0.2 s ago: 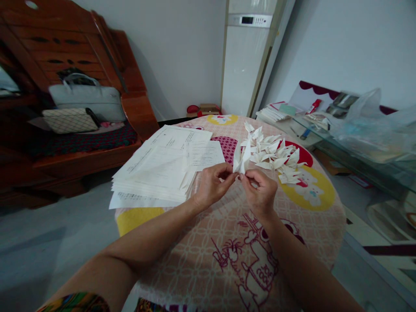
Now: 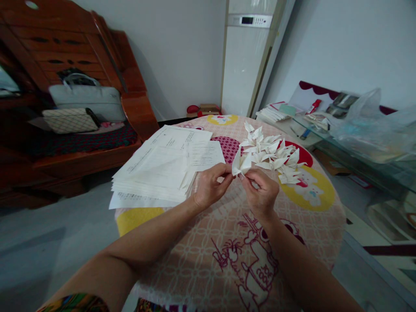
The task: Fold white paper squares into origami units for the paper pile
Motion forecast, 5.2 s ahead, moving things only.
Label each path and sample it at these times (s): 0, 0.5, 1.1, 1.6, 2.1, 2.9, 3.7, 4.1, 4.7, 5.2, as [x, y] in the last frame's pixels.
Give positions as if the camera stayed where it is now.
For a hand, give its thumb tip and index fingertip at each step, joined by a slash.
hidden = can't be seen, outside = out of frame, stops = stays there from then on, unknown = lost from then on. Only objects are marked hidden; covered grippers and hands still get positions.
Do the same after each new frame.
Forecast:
white folded origami paper: [241, 163] [243, 170] [241, 170] [250, 173] [244, 177] [243, 179] [241, 179] stops
right hand: [245, 176]/[240, 178] [245, 179]/[237, 176] [243, 180]/[241, 172] [245, 175]/[243, 176] [245, 178]/[239, 171] [243, 177]/[238, 171] [244, 177]/[240, 173] [241, 178]/[237, 171] [245, 176]/[240, 175] [245, 175]/[242, 179]

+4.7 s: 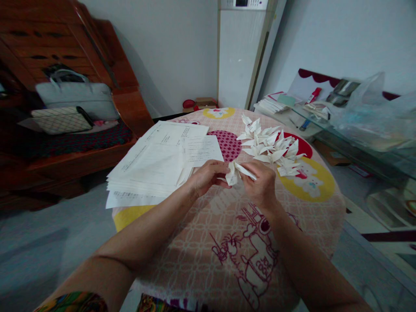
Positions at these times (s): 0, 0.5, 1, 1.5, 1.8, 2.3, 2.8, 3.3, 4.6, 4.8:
white folded origami paper: [237, 172] [237, 171] [237, 171] [238, 172] [239, 173] [240, 173] [240, 172] [247, 159] stops
left hand: [231, 173]/[233, 174] [231, 173]/[226, 177] [229, 176]/[225, 181] [228, 177]/[223, 180] [229, 177]/[223, 180] [231, 177]/[226, 180] [237, 173]/[232, 178] [237, 172]/[235, 167] [235, 169]/[232, 169] [236, 169]/[231, 166]
right hand: [242, 170]/[237, 169] [242, 168]/[240, 173] [243, 168]/[240, 176] [244, 169]/[244, 181] [245, 171]/[245, 181] [246, 172]/[243, 178] [247, 171]/[243, 177] [249, 162]/[248, 171] [243, 161]/[241, 172] [244, 161]/[243, 172]

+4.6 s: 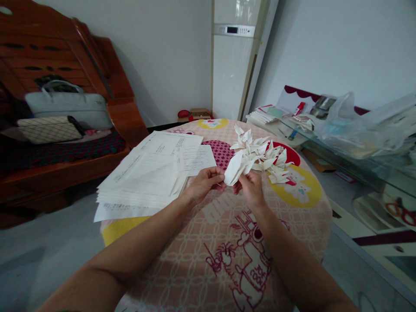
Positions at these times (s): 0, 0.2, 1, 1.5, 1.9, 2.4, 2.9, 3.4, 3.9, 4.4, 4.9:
white folded origami paper: [235, 168] [236, 168] [230, 174] [236, 175] [238, 175] [238, 174] [235, 171] [229, 166] [225, 168] [223, 171] [229, 170]
left hand: [228, 178]/[225, 178] [229, 178]/[224, 175] [223, 180]/[223, 184] [224, 175]/[226, 170] [227, 179]/[228, 167] [224, 177]/[228, 170] [230, 182]/[231, 177] [226, 173]/[225, 179] [225, 172]/[222, 179] [223, 169]/[220, 175] [233, 183]/[227, 177]
right hand: [235, 170]/[234, 181] [237, 170]/[236, 180] [232, 179]/[232, 187] [234, 178]/[230, 179] [235, 176]/[232, 178] [235, 177]/[231, 178] [235, 175]/[236, 183] [233, 177]/[232, 180] [229, 181]/[225, 181] [228, 182]/[224, 178] [229, 179]/[232, 178]

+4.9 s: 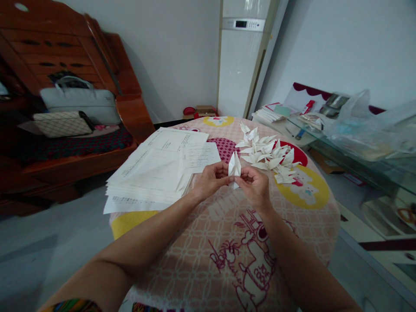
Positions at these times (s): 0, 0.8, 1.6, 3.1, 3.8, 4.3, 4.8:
white folded origami paper: [235, 168] [232, 176] [230, 178] [229, 184] [229, 180] [237, 171] [234, 166]
left hand: [239, 181]/[232, 175] [230, 169]/[230, 171] [233, 172]/[226, 175] [222, 162]/[222, 161] [231, 169]/[227, 179] [234, 174]/[233, 177] [232, 175]/[230, 174]
right hand: [235, 178]/[237, 176] [231, 183]/[233, 185] [229, 184]/[232, 185] [230, 188]/[232, 190] [228, 183]/[229, 186] [238, 173]/[238, 178] [245, 166]/[238, 176]

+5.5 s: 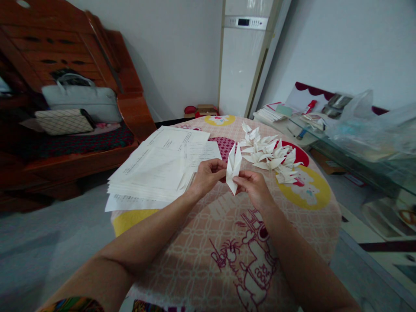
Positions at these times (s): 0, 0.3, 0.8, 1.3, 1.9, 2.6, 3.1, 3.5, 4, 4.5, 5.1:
white folded origami paper: [233, 167] [233, 165] [234, 165] [234, 164] [234, 166] [229, 169] [232, 171] [234, 174] [238, 174] [240, 175] [234, 163]
right hand: [233, 179]/[231, 178] [235, 176]/[231, 178] [236, 174]/[232, 180] [242, 170]/[235, 178] [235, 175]/[233, 176] [237, 177]/[234, 177] [237, 174]/[236, 175] [239, 173]/[238, 172] [239, 176]/[238, 172] [238, 178]/[237, 172] [238, 176]/[240, 178]

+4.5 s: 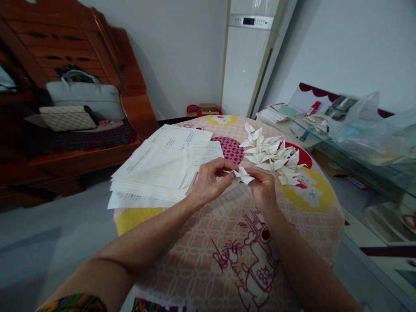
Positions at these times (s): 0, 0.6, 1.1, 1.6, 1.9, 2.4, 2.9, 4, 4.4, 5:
white folded origami paper: [243, 176] [238, 163] [244, 161] [238, 166] [236, 168] [247, 165] [248, 172] [244, 174] [238, 175] [238, 175]
right hand: [241, 178]/[241, 173] [242, 177]/[243, 178] [246, 174]/[246, 178] [246, 178]/[244, 182] [246, 179]/[244, 183] [244, 174]/[243, 176] [249, 176]/[246, 175] [247, 178]/[242, 173] [250, 178]/[243, 170] [245, 177]/[242, 175]

